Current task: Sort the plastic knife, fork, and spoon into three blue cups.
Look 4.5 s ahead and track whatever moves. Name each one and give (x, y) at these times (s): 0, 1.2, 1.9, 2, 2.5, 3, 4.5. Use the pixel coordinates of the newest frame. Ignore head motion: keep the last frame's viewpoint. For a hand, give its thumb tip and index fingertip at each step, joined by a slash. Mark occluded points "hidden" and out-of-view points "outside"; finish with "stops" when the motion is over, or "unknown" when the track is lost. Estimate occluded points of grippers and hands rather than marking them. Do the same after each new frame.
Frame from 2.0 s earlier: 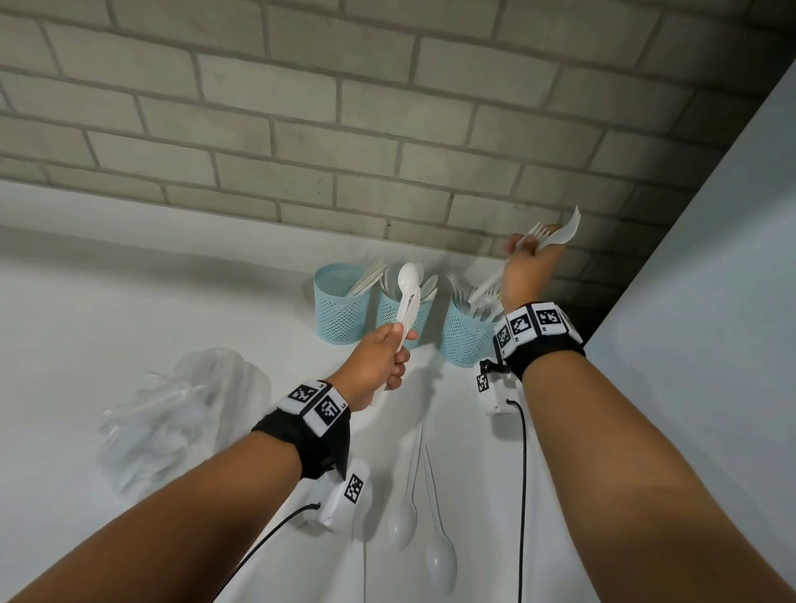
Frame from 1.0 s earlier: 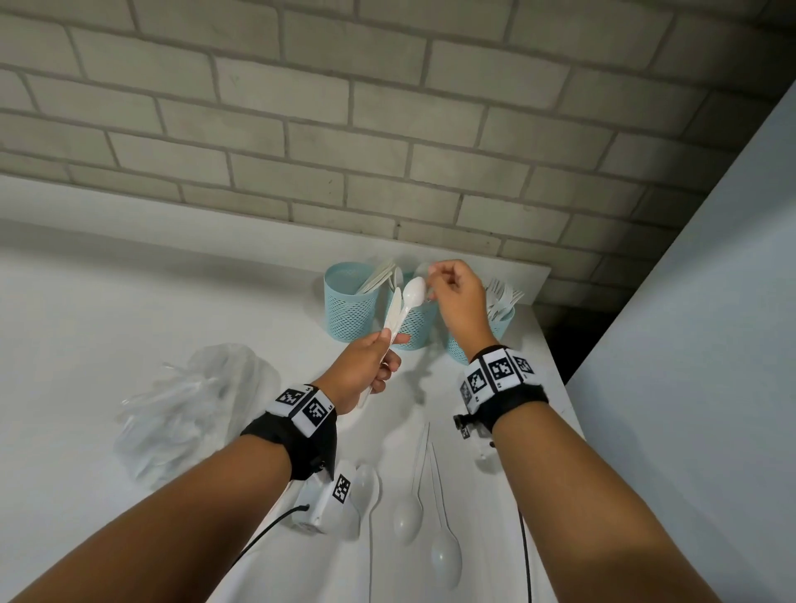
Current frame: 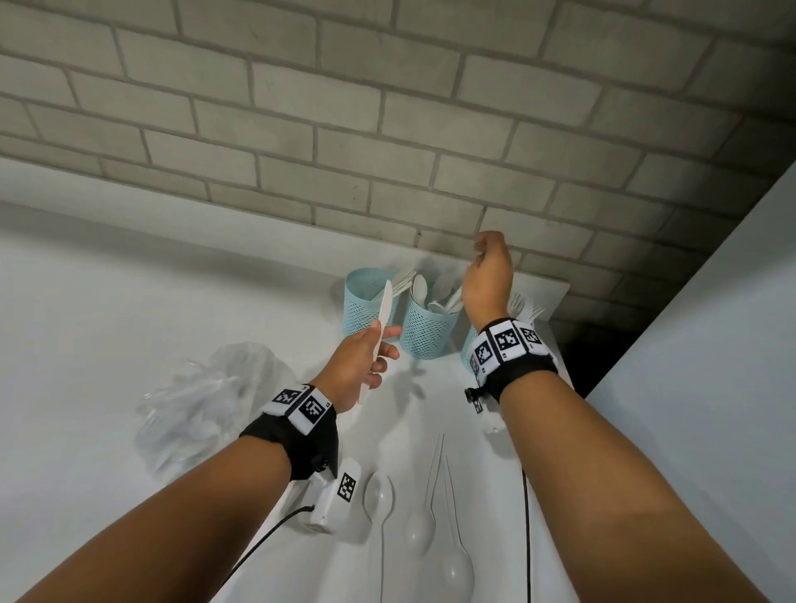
white plastic knife: (381, 323) (383, 288) hidden hidden hidden hidden hidden
white plastic spoon: (427, 507) (427, 507) (427, 507) (426, 505) (443, 522) (435, 493) (413, 420)
white plastic spoon: (455, 545) (455, 545) (455, 545) (454, 541) (444, 530) (427, 504) (424, 451)
white plastic spoon: (381, 525) (381, 525) (381, 525) (381, 525) (408, 532) (358, 517) (349, 431)
white plastic knife: hidden hidden (322, 463) (322, 463) (322, 463) (322, 463) (341, 424)
left hand: (375, 317)/(401, 328) (367, 356)/(380, 363) (411, 568)/(366, 530) (406, 563)/(368, 529) (392, 543)/(387, 544) (315, 518)/(318, 499) (338, 439)/(322, 438)
right hand: (489, 264)/(477, 240) (400, 273)/(389, 265) (448, 461)/(423, 433) (462, 484)/(432, 449) (460, 508)/(456, 493) (467, 495)/(458, 478) (414, 426)/(414, 437)

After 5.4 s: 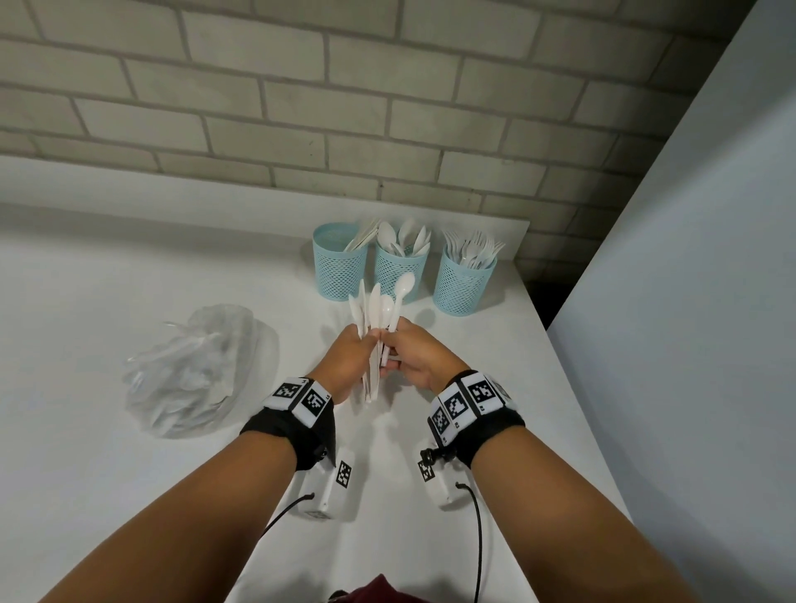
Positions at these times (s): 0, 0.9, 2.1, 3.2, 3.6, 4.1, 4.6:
white plastic spoon: (396, 313) (399, 309) (416, 322) hidden hidden hidden hidden
white plastic spoon: (361, 326) (355, 315) (356, 313) (387, 301) (389, 278) (430, 200) hidden
white plastic knife: (374, 326) (372, 307) (369, 305) (364, 309) (360, 294) (358, 258) (366, 248)
white plastic knife: (364, 317) (362, 299) (362, 301) (363, 306) (358, 292) (356, 260) (358, 251)
left hand: (378, 325)/(388, 326) (371, 312)/(383, 319) (374, 315)/(379, 326) (385, 308)/(384, 317) (373, 286)/(381, 300) (360, 266)/(378, 270) (365, 262)/(379, 258)
right hand: (379, 329)/(366, 326) (401, 273)/(402, 281) (424, 292)/(418, 283) (408, 266)/(405, 270) (397, 238)/(388, 242) (456, 149)/(454, 147) (407, 209)/(404, 224)

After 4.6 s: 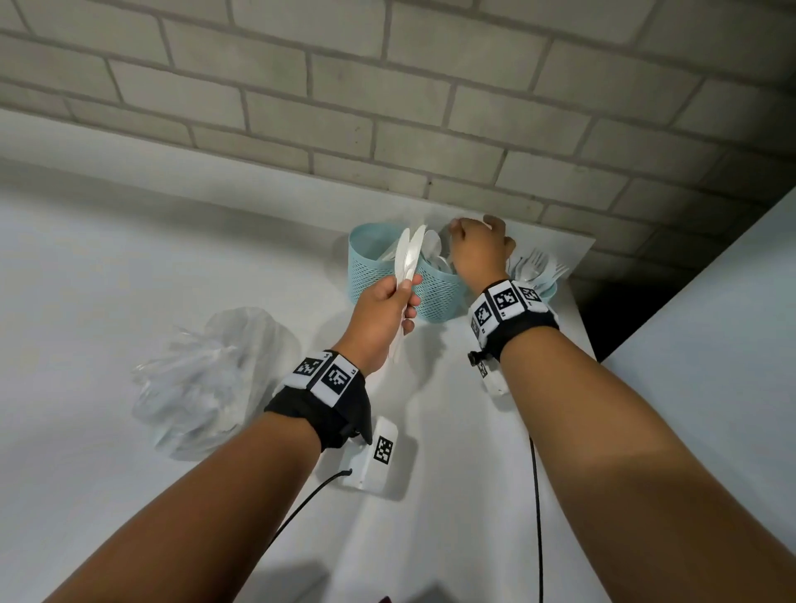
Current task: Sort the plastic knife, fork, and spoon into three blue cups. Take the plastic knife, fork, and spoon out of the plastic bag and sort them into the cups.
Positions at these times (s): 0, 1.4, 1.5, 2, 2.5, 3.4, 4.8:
clear plastic bag of cutlery: (209, 383) (210, 373) (223, 370) (231, 377) (333, 346) (440, 400) (433, 400)
white plastic knife: (410, 267) (419, 198) (405, 213) hidden hidden hidden hidden
white plastic knife: (400, 267) (402, 195) (392, 211) hidden hidden hidden hidden
left hand: (406, 280)/(423, 277) (261, 348)/(212, 317) (257, 362)/(200, 328) (233, 334)/(225, 338) (341, 290)/(328, 295) (444, 366)/(437, 305) (433, 361)/(422, 348)
right hand: (459, 218)/(453, 233) (415, 171)/(410, 167) (398, 189)/(396, 182) (366, 223)/(382, 213) (419, 174)/(433, 146) (450, 316)/(440, 335) (437, 374)/(441, 362)

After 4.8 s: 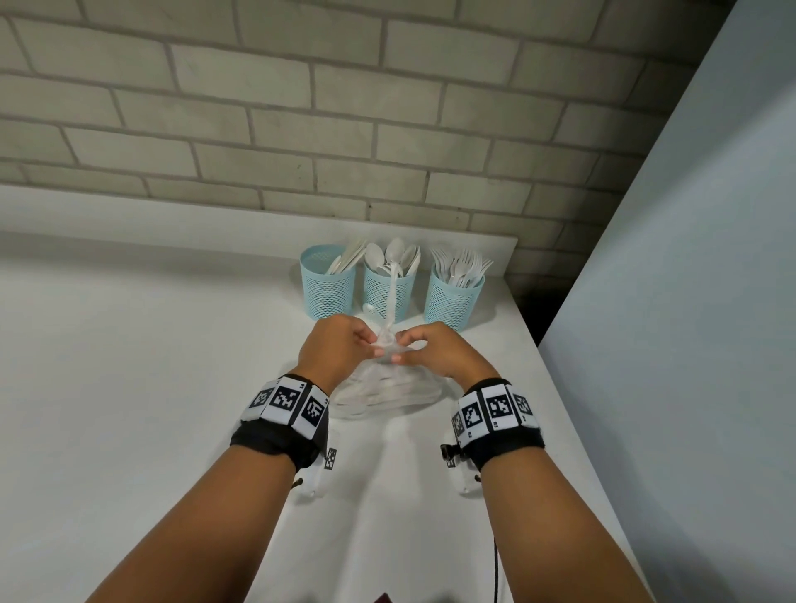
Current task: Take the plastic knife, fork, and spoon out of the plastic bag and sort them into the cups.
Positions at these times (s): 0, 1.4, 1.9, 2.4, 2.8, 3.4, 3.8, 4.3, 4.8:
clear plastic bag of cutlery: (388, 383) (389, 358) (389, 374) (385, 373) (382, 363) (382, 375) (374, 375) (380, 376) (381, 379)
left hand: (384, 349)/(373, 340) (327, 257)/(338, 266) (391, 344)/(375, 345) (361, 329)/(360, 322) (333, 361)/(319, 321) (337, 346)/(331, 334) (352, 347)/(325, 343) (317, 338)/(326, 340) (339, 339)/(309, 368)
right hand: (388, 360)/(392, 350) (454, 264)/(437, 279) (407, 266)/(394, 302) (409, 316)/(411, 335) (427, 348)/(436, 301) (439, 346)/(432, 345) (386, 347)/(412, 350) (427, 337)/(425, 341) (433, 316)/(447, 343)

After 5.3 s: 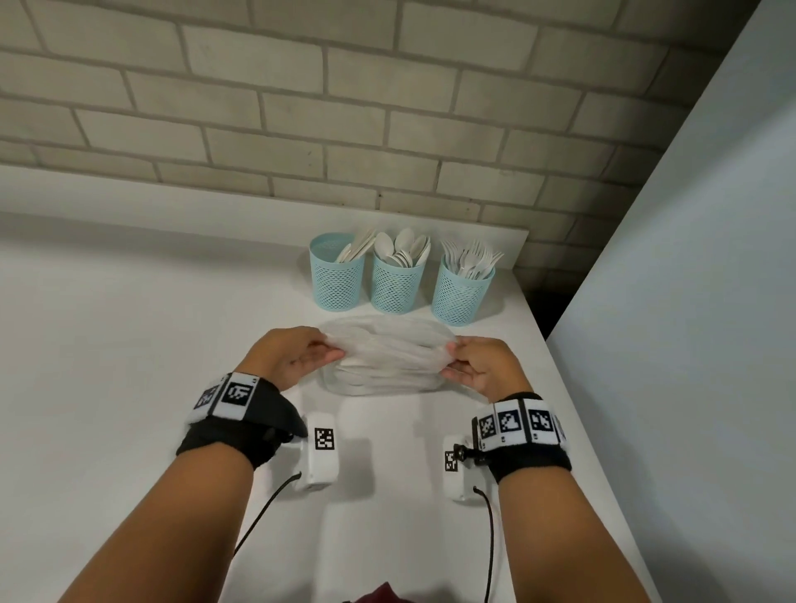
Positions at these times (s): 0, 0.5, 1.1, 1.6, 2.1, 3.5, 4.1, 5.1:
clear plastic bag of cutlery: (388, 356) (384, 359) (388, 366) (389, 379) (374, 383) (389, 383) (398, 385) (398, 385)
bunch of white plastic cutlery: hidden hidden hidden hidden (372, 353) (396, 334) (410, 301) (401, 316)
left hand: (326, 341)/(329, 339) (318, 358)/(321, 349) (337, 320)/(332, 339) (359, 339)/(359, 329) (346, 347)/(364, 332) (339, 326)/(351, 312) (420, 304)/(431, 308) (408, 313)/(418, 326)
right hand: (446, 348)/(444, 346) (448, 377)/(439, 362) (435, 342)/(426, 341) (406, 337)/(394, 342) (402, 381)/(393, 378) (376, 342)/(384, 339) (397, 272)/(392, 280) (405, 275)/(400, 287)

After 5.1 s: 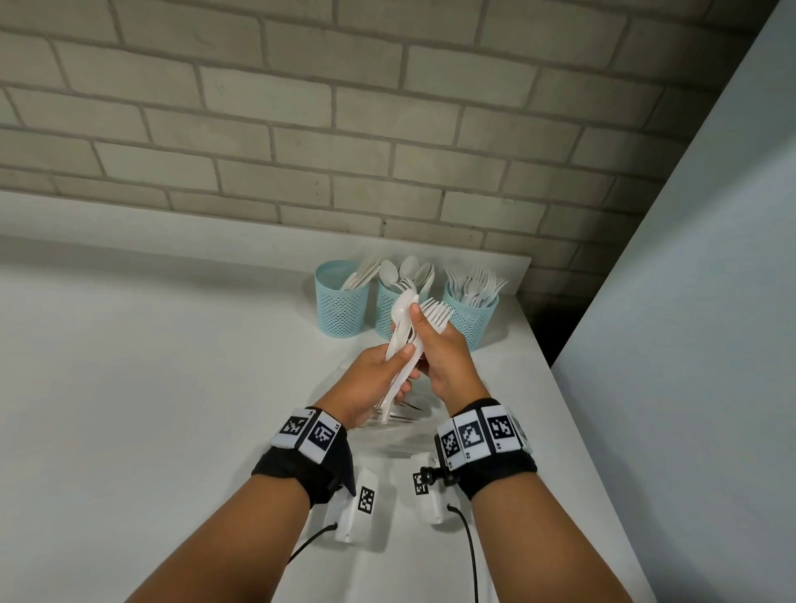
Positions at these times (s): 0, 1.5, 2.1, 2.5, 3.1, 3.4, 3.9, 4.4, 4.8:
bunch of white plastic cutlery: (405, 346) (379, 345) (376, 342) (379, 346) (368, 348) (378, 333) (403, 293) (405, 282) (399, 290)
few white plastic forks: hidden (450, 340) (443, 336) (449, 316) (458, 316) (467, 327) (504, 261) (469, 286) hidden
left hand: (413, 343)/(423, 356) (400, 351)/(400, 350) (394, 350)/(395, 355) (393, 347)/(401, 364) (391, 352)/(380, 364) (396, 332)/(399, 347) (415, 294)/(422, 308) (414, 283)/(426, 290) (410, 289)/(417, 292)
right hand: (410, 305)/(404, 316) (422, 303)/(426, 310) (462, 297)/(460, 294) (416, 298)/(421, 303) (476, 286)/(477, 286) (492, 282)/(487, 285) (557, 206)/(535, 227) (483, 268)/(473, 261) (429, 240)/(438, 232)

